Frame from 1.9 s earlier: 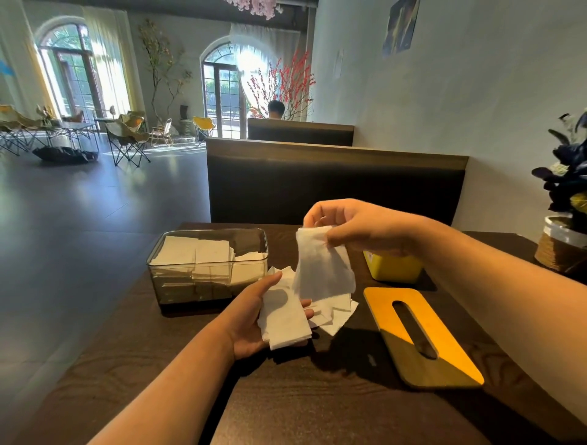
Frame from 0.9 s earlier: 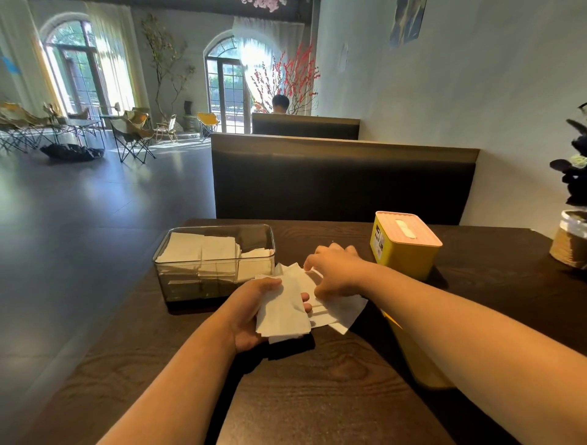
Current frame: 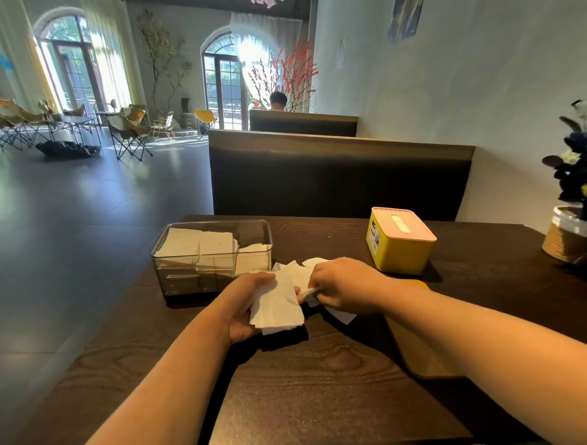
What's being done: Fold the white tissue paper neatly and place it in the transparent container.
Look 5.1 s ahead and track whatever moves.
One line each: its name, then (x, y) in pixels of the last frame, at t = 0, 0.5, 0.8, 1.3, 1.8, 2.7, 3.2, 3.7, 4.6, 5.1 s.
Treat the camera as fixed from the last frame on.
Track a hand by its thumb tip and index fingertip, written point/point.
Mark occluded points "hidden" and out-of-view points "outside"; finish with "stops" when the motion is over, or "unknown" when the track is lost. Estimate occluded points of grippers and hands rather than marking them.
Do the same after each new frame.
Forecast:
stack of white tissues: (276, 305) (277, 303) (277, 303) (285, 313) (286, 313) (290, 306) stops
white folded tissue: (314, 290) (333, 255) (328, 266) (290, 289) (290, 283) hidden hidden hidden hidden hidden
white folded tissue: hidden hidden hidden hidden hidden (336, 281) (340, 283) (337, 250) (284, 301) hidden
small bunch of white tissues: hidden hidden hidden hidden hidden hidden hidden (326, 274) (326, 274) (313, 270)
left hand: (278, 278)/(275, 278) (279, 281)/(281, 281) (280, 279)/(280, 278) (291, 273)/(303, 284) (276, 256)/(297, 280) (294, 286)/(296, 286) (294, 276)/(294, 284) (292, 274)/(295, 286) (263, 246)/(295, 277) (270, 249)/(295, 279)
right hand: (314, 294)/(310, 291) (344, 233)/(329, 251) (328, 259)/(333, 257) (290, 271)/(287, 277) (293, 250)/(293, 252) (344, 296)/(332, 274) (340, 284)/(332, 275) (336, 235)/(333, 241) (313, 281)/(326, 264) (324, 279)/(334, 277)

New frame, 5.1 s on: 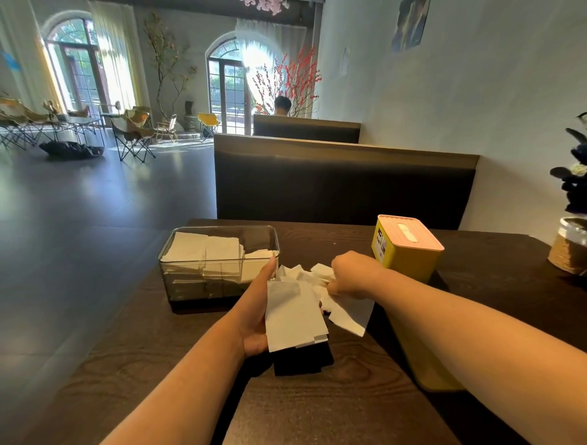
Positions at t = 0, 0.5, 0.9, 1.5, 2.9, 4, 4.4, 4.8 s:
stack of white tissues: (295, 316) (294, 314) (291, 313) (295, 316) (271, 307) (286, 312) (292, 308) (280, 323)
small bunch of white tissues: (323, 278) (360, 260) (326, 286) (306, 303) hidden hidden hidden hidden
left hand: (278, 256)/(302, 286) (281, 257)/(300, 286) (273, 252)/(307, 280) (277, 251)/(311, 283) (269, 319)/(256, 272) (287, 299)/(289, 293) (307, 293)/(303, 291) (317, 297)/(317, 292)
right hand: (330, 286)/(341, 284) (359, 245)/(356, 250) (316, 266)/(309, 270) (295, 293)/(306, 269) (276, 330)/(282, 272) (285, 324)/(297, 266) (287, 319)/(299, 264) (283, 325)/(301, 261)

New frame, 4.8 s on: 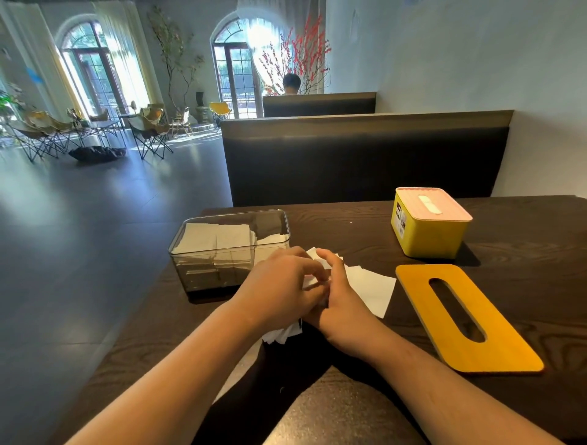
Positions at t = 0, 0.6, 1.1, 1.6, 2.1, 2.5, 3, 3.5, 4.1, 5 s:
stack of white tissues: (293, 310) (305, 296) (299, 298) (304, 300) (295, 299) (304, 285) (299, 288) (294, 283) (295, 287) (293, 291)
left hand: (330, 282)/(331, 276) (311, 321)/(309, 263) (304, 298)/(301, 278) (310, 288)/(302, 260) (294, 255)/(295, 260) (297, 302)/(298, 263) (291, 311)/(285, 262) (289, 291)/(278, 250) (286, 281)/(288, 268) (266, 274)/(270, 277)
right hand: (297, 312)/(312, 245) (305, 292)/(305, 262) (319, 266)/(316, 264) (352, 241)/(348, 240) (315, 278)/(312, 278) (317, 278)/(329, 249) (317, 292)/(313, 250) (309, 287)/(303, 252) (304, 288)/(304, 253) (301, 289)/(300, 249)

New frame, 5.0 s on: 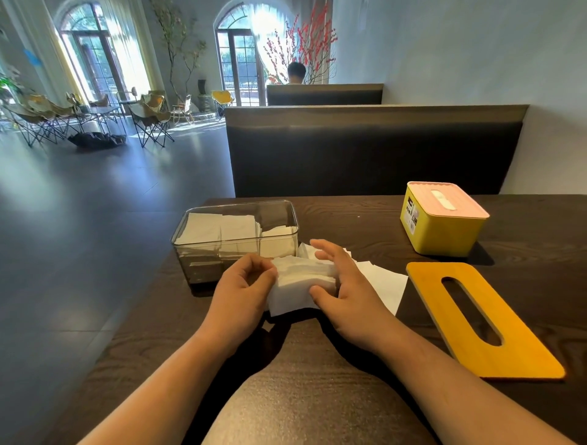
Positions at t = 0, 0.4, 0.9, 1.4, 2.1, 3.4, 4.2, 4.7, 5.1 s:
left hand: (273, 268)/(276, 270) (302, 301)/(281, 243) (300, 303)/(287, 256) (299, 303)/(290, 252) (289, 293)/(283, 248) (294, 311)/(300, 260) (290, 293)/(280, 243) (284, 289)/(262, 251) (290, 299)/(283, 282)
right hand: (310, 284)/(309, 242) (321, 275)/(309, 262) (311, 295)/(306, 261) (308, 297)/(309, 245) (311, 288)/(306, 259) (315, 304)/(313, 247) (320, 287)/(322, 235) (317, 292)/(312, 249) (316, 294)/(316, 248)

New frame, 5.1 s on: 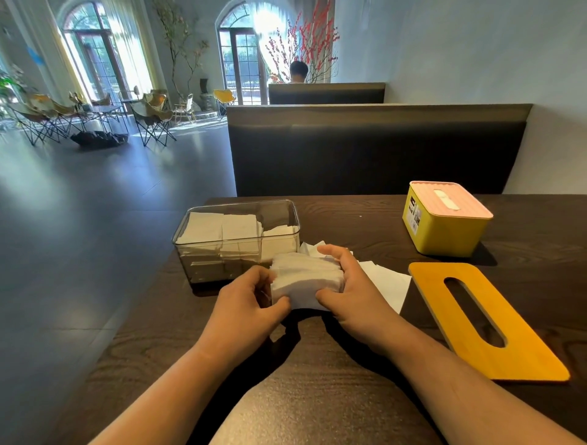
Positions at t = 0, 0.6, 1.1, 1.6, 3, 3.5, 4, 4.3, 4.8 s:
left hand: (291, 298)/(284, 282) (283, 291)/(271, 275) (283, 292)/(282, 277) (283, 293)/(280, 283) (274, 285)/(292, 284) (283, 277)/(286, 281) (275, 273)/(274, 273) (292, 301)/(282, 287) (277, 292)/(284, 281)

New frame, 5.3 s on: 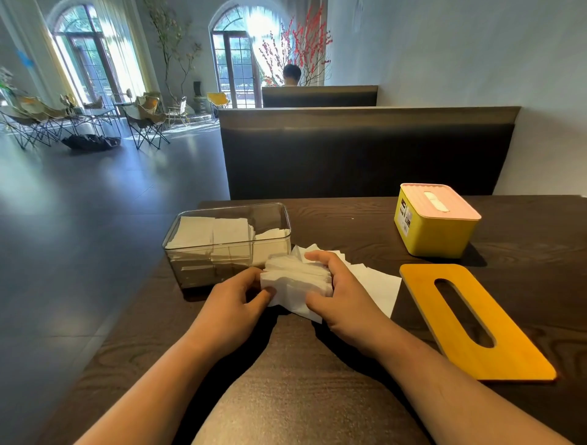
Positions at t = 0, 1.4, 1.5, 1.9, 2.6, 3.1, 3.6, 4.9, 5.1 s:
stack of white tissues: (296, 285) (293, 297) (290, 295) (284, 285) (279, 290) (269, 235) (268, 220) (275, 220) (257, 213)
left hand: (272, 289)/(279, 276) (278, 309)/(281, 275) (274, 298)/(270, 260) (292, 286)/(269, 243) (281, 310)/(267, 256) (273, 247)/(253, 218) (269, 214)/(255, 201) (275, 218)/(275, 217) (317, 225)/(313, 222)
right hand: (306, 297)/(304, 254) (306, 301)/(296, 267) (304, 299)/(298, 272) (288, 280)/(291, 257) (282, 304)/(288, 259) (280, 218)/(278, 175) (265, 215)/(244, 207) (277, 210)/(275, 209) (331, 234)/(328, 233)

